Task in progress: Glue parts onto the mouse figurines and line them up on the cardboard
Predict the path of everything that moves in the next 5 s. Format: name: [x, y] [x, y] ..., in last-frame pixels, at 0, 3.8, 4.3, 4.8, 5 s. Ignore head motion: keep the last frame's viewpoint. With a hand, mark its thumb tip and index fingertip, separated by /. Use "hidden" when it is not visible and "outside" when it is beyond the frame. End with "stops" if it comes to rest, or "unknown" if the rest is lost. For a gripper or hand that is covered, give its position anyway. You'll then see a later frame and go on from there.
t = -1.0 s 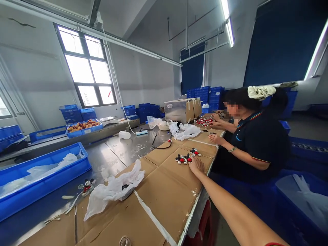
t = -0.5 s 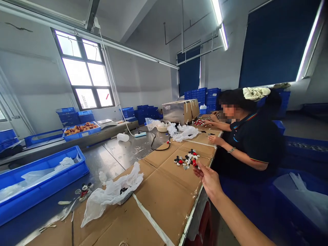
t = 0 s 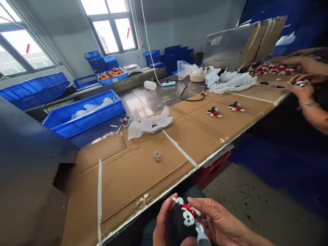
mouse figurine with red shorts: [190, 215] hidden hidden [131, 205] [133, 206]
tiny black plastic part: hidden [185, 144] [180, 154] [171, 162] [167, 160]
right hand: [186, 197]/[187, 211] [186, 144]/[186, 142] [179, 154]/[181, 153] [169, 161]/[173, 160] [165, 161]/[169, 159]

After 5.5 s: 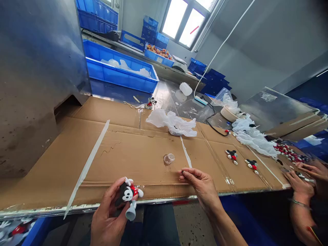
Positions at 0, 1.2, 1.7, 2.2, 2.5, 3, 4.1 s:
mouse figurine with red shorts: [129, 194] [132, 196] [132, 196] [137, 206] [136, 206] [150, 223] [154, 242]
tiny black plastic part: [181, 172] [169, 155] [177, 160] [174, 158] [178, 157] [164, 222] hidden
left hand: [135, 196]/[123, 179] [133, 199]/[126, 179] [133, 198]/[125, 181] [139, 206]/[128, 192] [140, 208]/[127, 195] [151, 226]/[145, 214] [144, 240]/[154, 231]
right hand: [183, 171]/[181, 170] [172, 151]/[170, 155] [180, 157]/[178, 159] [176, 154]/[174, 157] [180, 154]/[179, 156] [171, 222]/[166, 227] [170, 225]/[161, 238]

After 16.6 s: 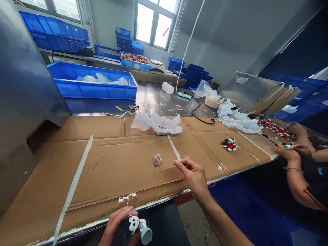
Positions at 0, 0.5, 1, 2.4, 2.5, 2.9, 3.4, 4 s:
mouse figurine with red shorts: hidden [131, 233] [127, 234] [137, 242] [138, 244] outside outside outside
tiny black plastic part: [174, 163] [159, 157] [158, 158] [141, 234] hidden hidden hidden hidden
right hand: [175, 160]/[176, 168] [160, 154]/[163, 161] [159, 154]/[163, 163] [146, 227]/[145, 241] [147, 227]/[146, 242] [145, 226]/[144, 245] [145, 225]/outside [145, 229]/outside

